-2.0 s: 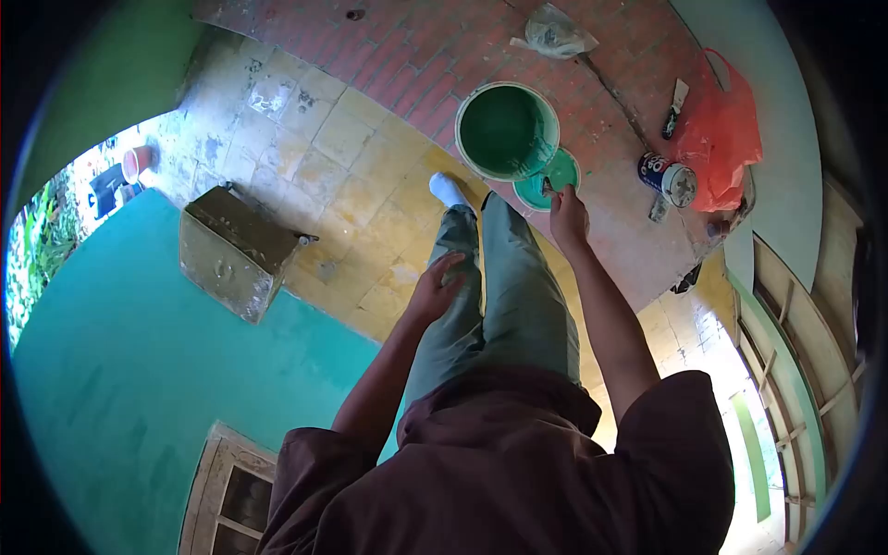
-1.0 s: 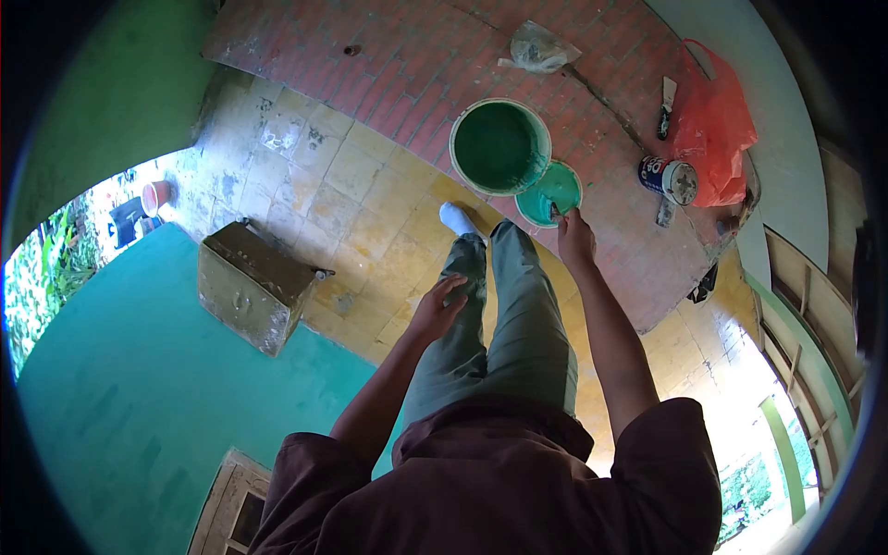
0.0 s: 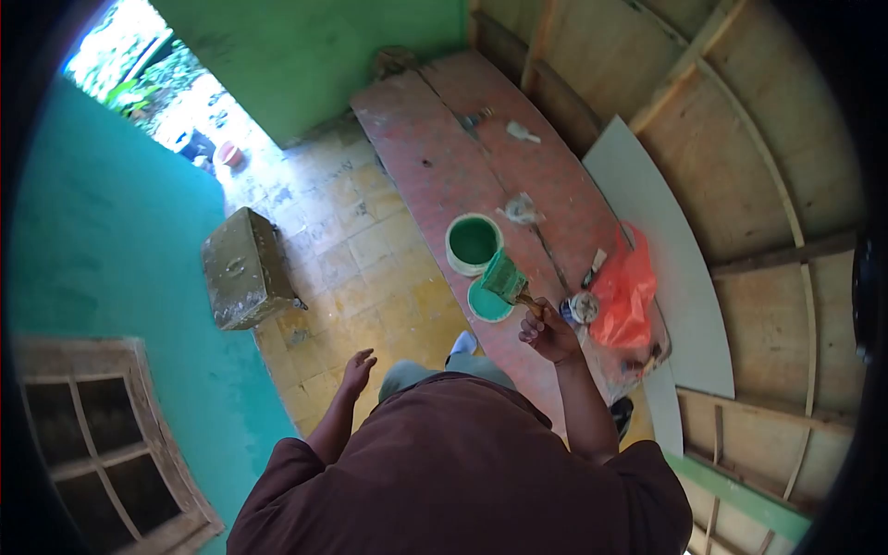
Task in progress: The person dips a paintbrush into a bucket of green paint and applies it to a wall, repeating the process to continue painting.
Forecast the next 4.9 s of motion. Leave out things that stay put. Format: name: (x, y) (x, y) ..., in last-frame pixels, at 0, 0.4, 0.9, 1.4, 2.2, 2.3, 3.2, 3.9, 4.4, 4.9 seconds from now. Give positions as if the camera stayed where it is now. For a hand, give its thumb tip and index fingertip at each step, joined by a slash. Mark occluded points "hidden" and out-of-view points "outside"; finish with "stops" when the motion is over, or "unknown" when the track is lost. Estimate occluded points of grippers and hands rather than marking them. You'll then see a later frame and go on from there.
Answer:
paintbrush with green-coated bristles: (513, 289) (452, 330) (352, 475) (385, 548) outside outside outside outside (358, 538) (358, 537)
left hand: (375, 359)/(372, 349) (367, 413)/(362, 400) (377, 506)/(371, 497) (423, 550)/(414, 544) outside outside outside outside stops
right hand: (550, 308)/(536, 304) (488, 383)/(460, 361) (395, 501)/(383, 491) (417, 553)/(406, 549) outside outside outside outside/(364, 554) (361, 540)/(369, 537) (361, 539)/(369, 538)

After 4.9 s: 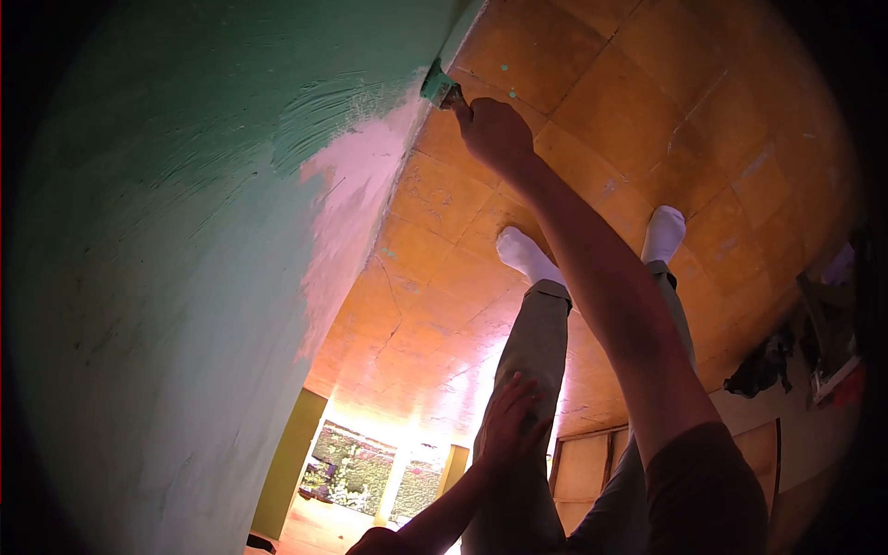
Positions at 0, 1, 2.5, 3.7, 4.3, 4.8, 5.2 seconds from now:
paintbrush with green-coated bristles: (447, 93) (457, 112) (451, 92) (444, 118) (335, 218) (370, 174) (431, 135)
left hand: (545, 419)/(539, 396) (534, 423)/(527, 400) (538, 419)/(532, 397) (532, 420)/(525, 397) (527, 419)/(522, 397) stops
right hand: (455, 106)/(475, 128) (467, 125)/(484, 143) (461, 104)/(478, 125) (449, 131)/(465, 148) (378, 284)/(401, 271) (402, 185)/(409, 186) (448, 149)/(462, 162)

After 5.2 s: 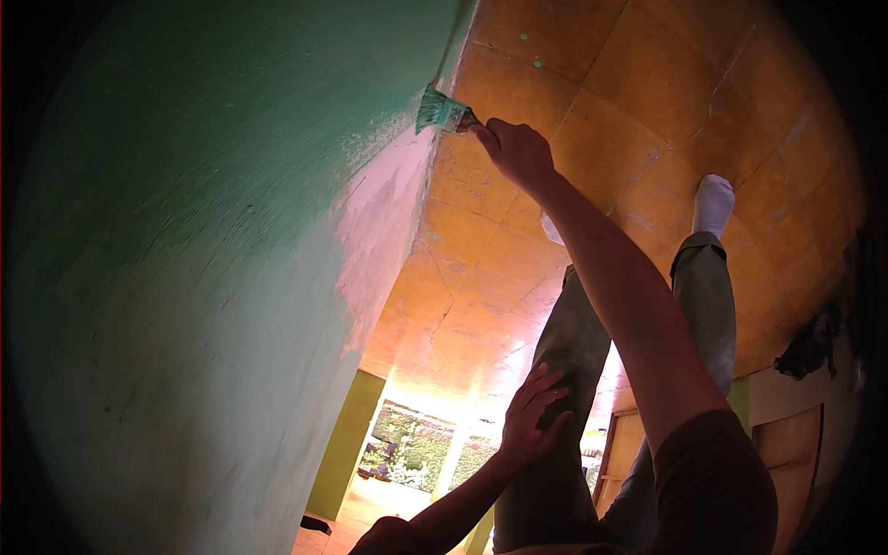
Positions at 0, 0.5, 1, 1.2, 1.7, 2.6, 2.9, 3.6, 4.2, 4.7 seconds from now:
paintbrush with green-coated bristles: (455, 118) (439, 115) (296, 385) (348, 241) (399, 194) (452, 116) (481, 98) (478, 72) (473, 63) (489, 20)
right hand: (475, 131)/(493, 142) (451, 144)/(462, 153) (379, 401)/(394, 375) (409, 261)/(406, 248) (413, 228)/(437, 237) (473, 133)/(489, 142) (491, 114)/(507, 130) (490, 88)/(501, 109) (488, 80)/(498, 95) (494, 30)/(512, 51)

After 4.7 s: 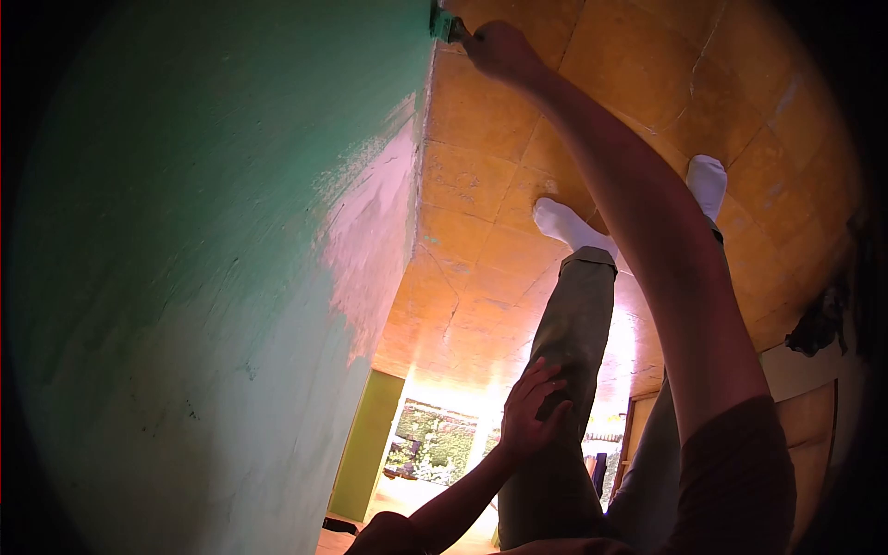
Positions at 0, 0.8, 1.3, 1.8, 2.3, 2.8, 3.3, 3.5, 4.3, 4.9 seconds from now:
paintbrush with green-coated bristles: (450, 28) (454, 93) (440, 113) (436, 111) (441, 92) (429, 118) (416, 142) (364, 212) (673, 291) hidden
left hand: (569, 403)/(563, 383) (565, 403)/(559, 382) (565, 402)/(557, 382) (564, 404)/(557, 384) (563, 403)/(556, 384) (562, 402)/(555, 384) (578, 408)/(572, 391) (588, 411)/(583, 393) (605, 426)/(595, 414) (536, 542)/(531, 520)
right hand: (455, 38)/(477, 56) (467, 103)/(480, 114) (448, 122)/(465, 135) (451, 125)/(464, 138) (454, 104)/(465, 117) (449, 138)/(459, 150) (435, 161)/(449, 169) (411, 252)/(416, 239) (693, 327)/(687, 324) unknown

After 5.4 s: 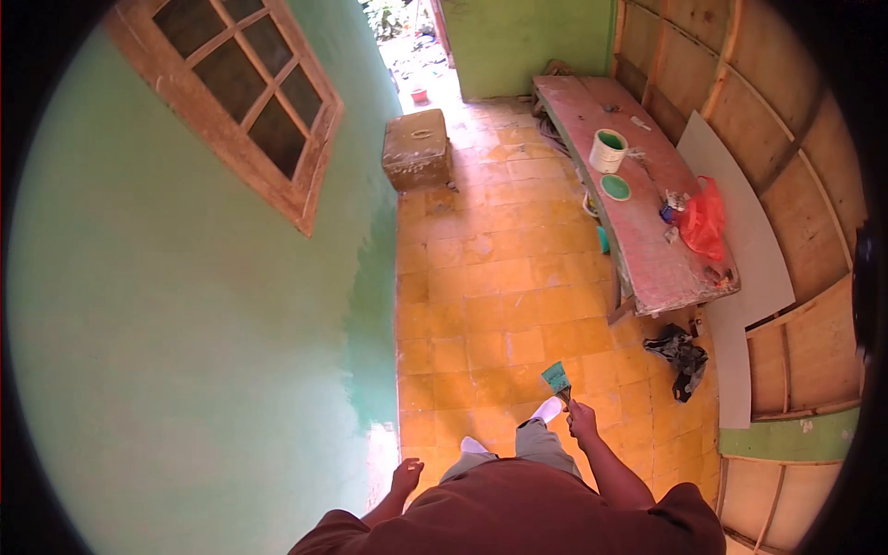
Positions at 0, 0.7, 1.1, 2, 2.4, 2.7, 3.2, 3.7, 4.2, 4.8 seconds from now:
paintbrush with green-coated bristles: (562, 388) (642, 332) (663, 303) (643, 200) (645, 157) (644, 130) (628, 128) (620, 131) stops
left hand: (422, 464)/(417, 460) (484, 388)/(479, 386) (514, 346)/(510, 343) (518, 236)/(515, 237) (537, 198)/(533, 200) (548, 168)/(544, 171) (540, 136)/(537, 139) (570, 112)/(569, 114) (588, 123)/(587, 126) (582, 138)/(579, 141)
right hand: (571, 399)/(564, 412) (651, 352)/(647, 347) (675, 321)/(671, 320) (656, 211)/(653, 212) (656, 166)/(653, 168) (653, 138)/(654, 143) (634, 130)/(632, 134) (622, 132)/(621, 138) (619, 139)/(617, 144) (619, 133)/(619, 136)

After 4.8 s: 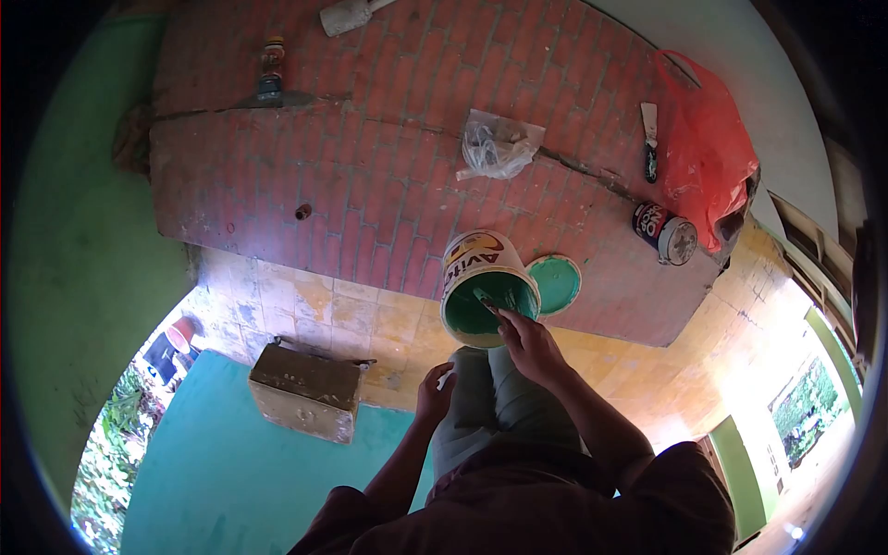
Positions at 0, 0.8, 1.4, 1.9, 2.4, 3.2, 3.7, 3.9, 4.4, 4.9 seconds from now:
paintbrush with green-coated bristles: (490, 304) (493, 299) (488, 293) (504, 312) (510, 318) (564, 307) (562, 301) stops
left hand: (454, 375)/(451, 365) (437, 380)/(435, 370) (404, 396)/(403, 386) (403, 400)/(402, 390) (403, 403)/(402, 391) (414, 411)/(412, 400) (423, 415)/(421, 404) (417, 412)/(415, 401) stops
right hand: (505, 329)/(502, 311) (496, 317)/(498, 300) (485, 302)/(489, 290) (525, 331)/(523, 322) (544, 343)/(531, 337) (575, 318)/(573, 316) (574, 307)/(570, 308) (571, 306)/(568, 307) stops

